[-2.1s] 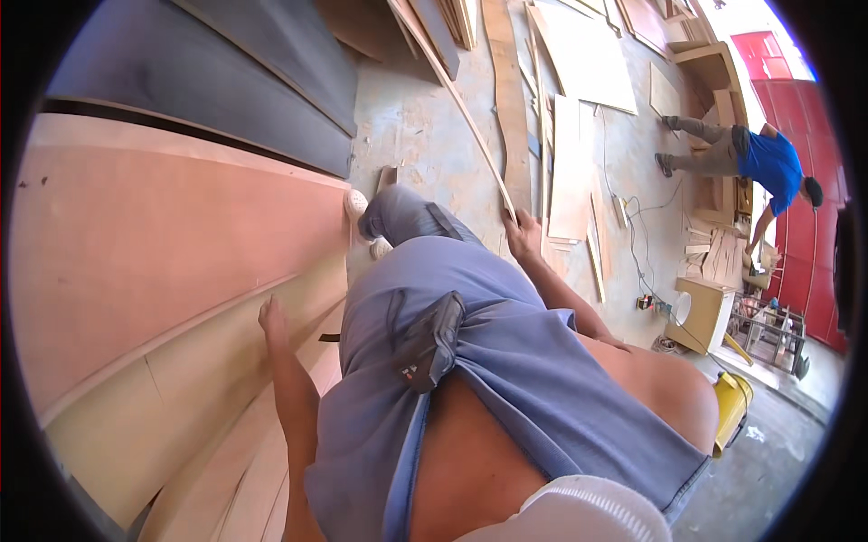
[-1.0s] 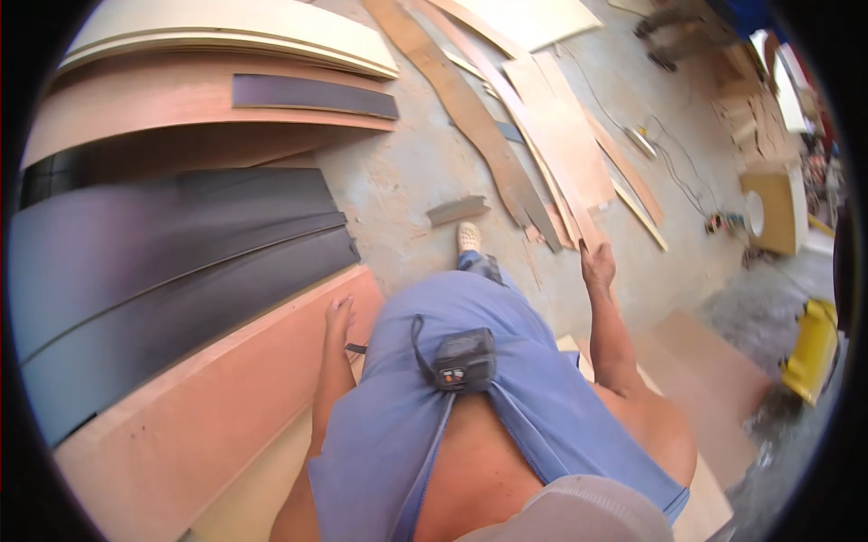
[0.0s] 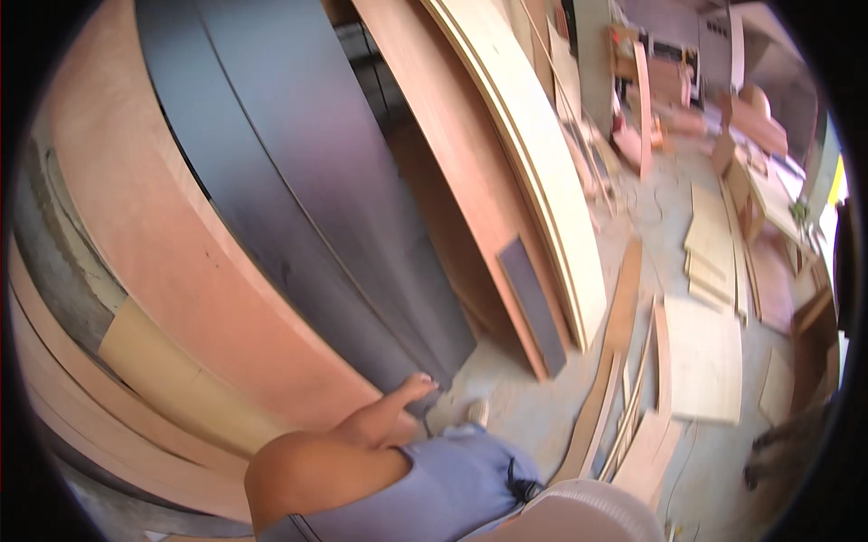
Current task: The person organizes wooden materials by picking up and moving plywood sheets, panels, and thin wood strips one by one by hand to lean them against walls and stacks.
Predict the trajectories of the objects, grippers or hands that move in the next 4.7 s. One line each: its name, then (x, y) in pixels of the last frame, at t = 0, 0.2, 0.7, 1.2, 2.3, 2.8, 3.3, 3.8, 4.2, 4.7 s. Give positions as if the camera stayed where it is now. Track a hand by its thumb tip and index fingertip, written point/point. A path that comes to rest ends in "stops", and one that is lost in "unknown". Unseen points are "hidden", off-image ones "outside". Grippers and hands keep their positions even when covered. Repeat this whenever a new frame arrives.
pale plywood sheet with a dark mark: (536, 149) (536, 149) (536, 149) (536, 149) (536, 149) (536, 149) (513, 124) (495, 105) (491, 113) (500, 89)
left hand: (440, 384)/(431, 382) (445, 307)/(436, 304) (426, 218)/(421, 219) (422, 195)/(417, 197) (505, 133)/(486, 132) (510, 135)/(495, 130) (500, 136)/(478, 133) (500, 129)/(471, 118) (495, 135)/(466, 150) (514, 144)/(501, 152)
right hand: (543, 497)/(552, 500) (553, 448)/(562, 455) (556, 352)/(564, 359) (562, 281)/(569, 285) (617, 344)/(622, 353) (606, 305)/(611, 312) (568, 171)/(572, 173) (537, 119)/(541, 127) (553, 126)/(548, 129) (589, 125)/(584, 129)

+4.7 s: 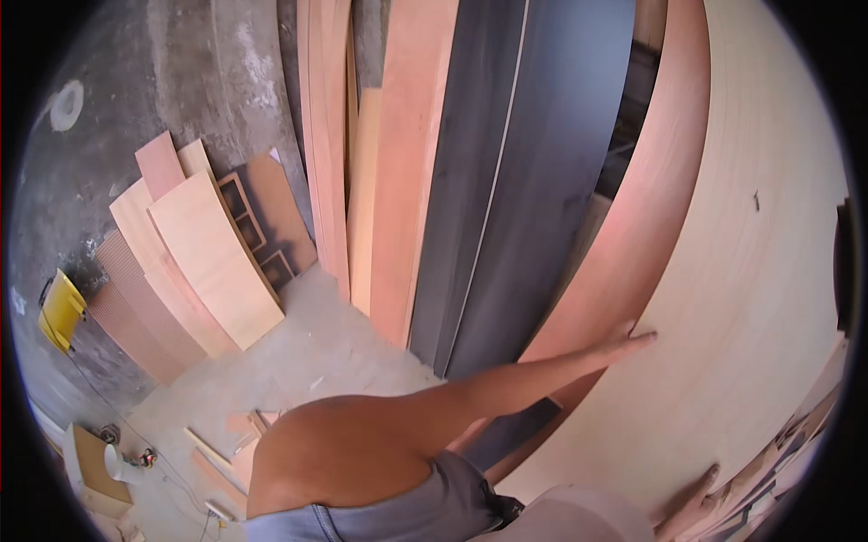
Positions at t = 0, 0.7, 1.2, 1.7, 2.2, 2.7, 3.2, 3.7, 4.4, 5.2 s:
pale plywood sheet with a dark mark: (732, 285) (588, 360) (433, 243) (431, 224) (402, 160) (445, 97) (451, 121) (444, 169) stops
pale streaked plywood sheet: hidden hidden (628, 316) (628, 316) (628, 316) (628, 316) (628, 316) (628, 316) (717, 333) (662, 381)
left hand: (652, 338)/(647, 333) (540, 278)/(551, 278) (362, 130)/(394, 130) unknown
right hand: (716, 466)/(717, 464) (735, 458)/(733, 464) (597, 163)/(612, 183) (507, 181)/(502, 198) (474, 206)/(479, 214) (483, 401)/(485, 410) (463, 481)/(457, 494) (515, 451)/(513, 465) (729, 385)/(729, 404) (711, 360)/(715, 370)

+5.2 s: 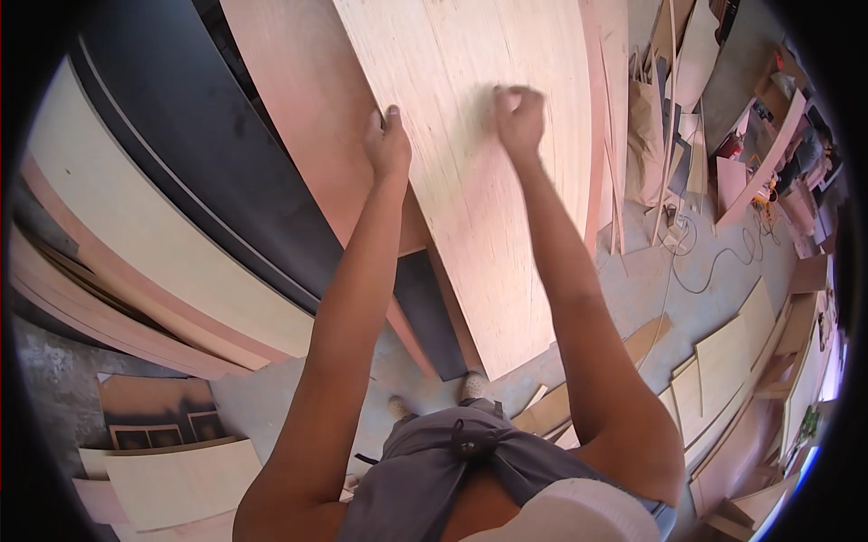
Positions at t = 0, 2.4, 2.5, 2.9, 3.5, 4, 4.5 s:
pale streaked plywood sheet: (468, 163) (158, 331) (157, 323) (108, 275) (89, 179) (111, 206) (156, 207)
right hand: (503, 92)/(518, 94) (129, 252)/(160, 223) (133, 242)/(162, 215) (155, 197)/(162, 187) (173, 178)/(200, 172) (168, 182)/(199, 181) (297, 291)/(307, 282)

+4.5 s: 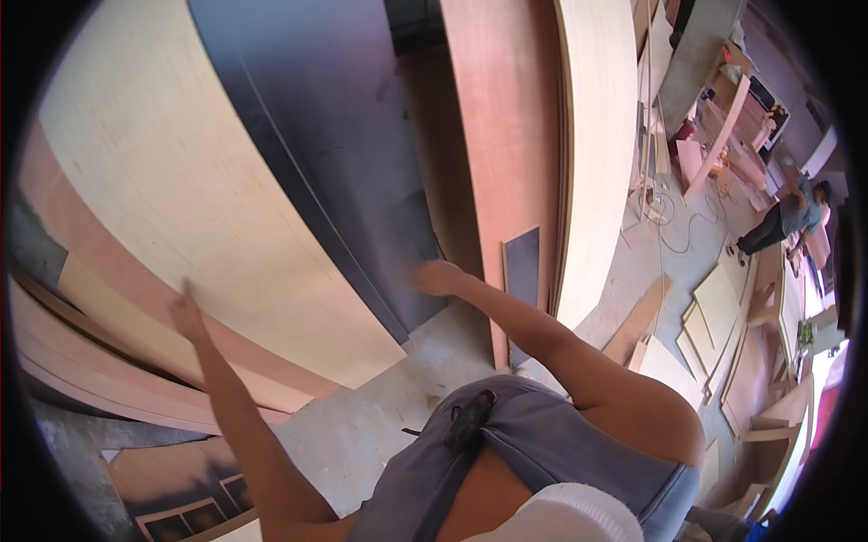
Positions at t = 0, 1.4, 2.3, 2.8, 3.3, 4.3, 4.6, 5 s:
pale streaked plywood sheet: (190, 203) (241, 312) (241, 312) (241, 312) hidden hidden hidden hidden
smooth pale plywood sheet: (599, 149) (565, 72) (552, 116) (398, 285) (259, 369) (249, 299) (226, 243) (199, 223)
left hand: (178, 300)/(172, 314) (516, 81)/(492, 90) (501, 240)/(507, 257) (162, 264)/(223, 233) (99, 337)/(109, 311) (142, 293)/(138, 290) (162, 282)/(151, 296) (183, 277)/(140, 301)
right hand: (400, 291)/(403, 281) (597, 91)/(600, 102) (711, 215)/(715, 208) (749, 112)/(730, 106) (436, 138)/(426, 120) (301, 155)/(325, 160) (292, 161)/(327, 160) (280, 169)/(315, 164)

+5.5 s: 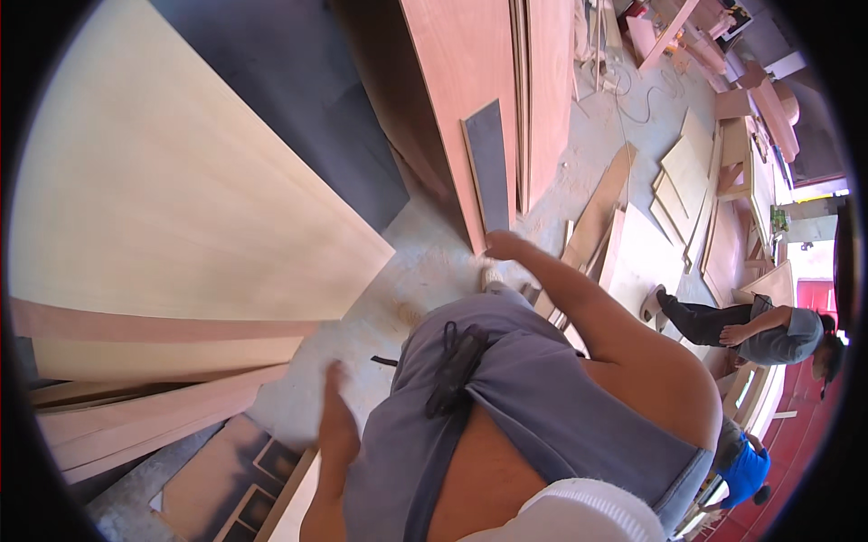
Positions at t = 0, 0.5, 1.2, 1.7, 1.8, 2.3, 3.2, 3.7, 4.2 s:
small dark panel: (487, 169) (487, 169) (503, 188) (454, 207) (438, 205) (366, 185) (355, 178) (352, 185) (352, 185)
reddish plywood sheet: (464, 75) (464, 75) (464, 75) (464, 75) (464, 75) (464, 75) (464, 75) (464, 75) outside
left hand: (328, 368)/(317, 364) (391, 387)/(392, 386) (456, 391)/(455, 397) (353, 314)/(353, 313) (336, 309)/(336, 308) (379, 372)/(385, 377) (353, 350)/(356, 354) (341, 229)/(342, 228) outside/(349, 4)
right hand: (475, 254)/(477, 241) (460, 131)/(459, 108) (499, 158)/(494, 148) (474, 177)/(472, 163) (462, 170)/(459, 158) (361, 158)/(354, 150) (333, 157)/(326, 143) (482, 184)/(487, 175) (530, 186)/(535, 188)

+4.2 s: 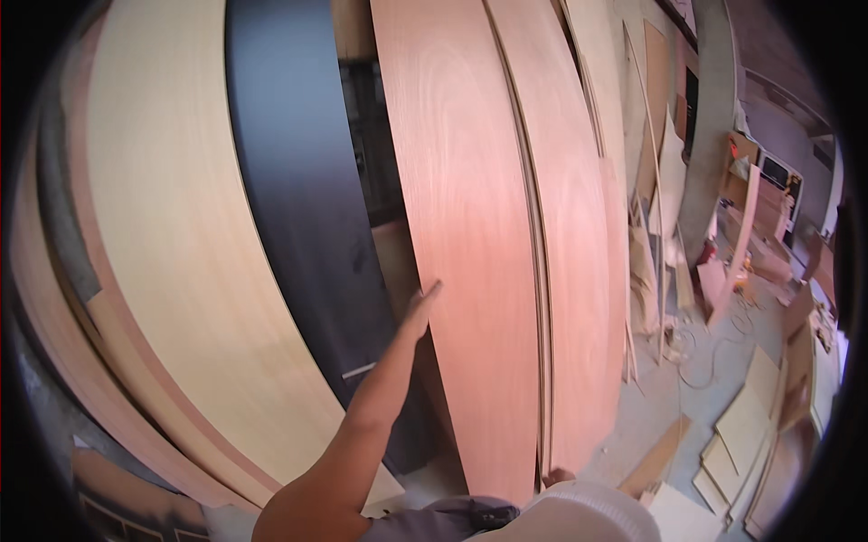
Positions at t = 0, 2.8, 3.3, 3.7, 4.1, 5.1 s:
reddish plywood sheet: (468, 251) (367, 376) (371, 361) (353, 313) (351, 276) (334, 328)
thin pale wood stick: hidden (389, 358) (389, 358) (389, 358) (389, 358) (464, 260)
right hand: (541, 476)/(548, 478) (399, 277)/(413, 282) (423, 269)/(431, 274) (417, 280)/(431, 287) (435, 287)/(464, 275) (511, 199)/(518, 205)

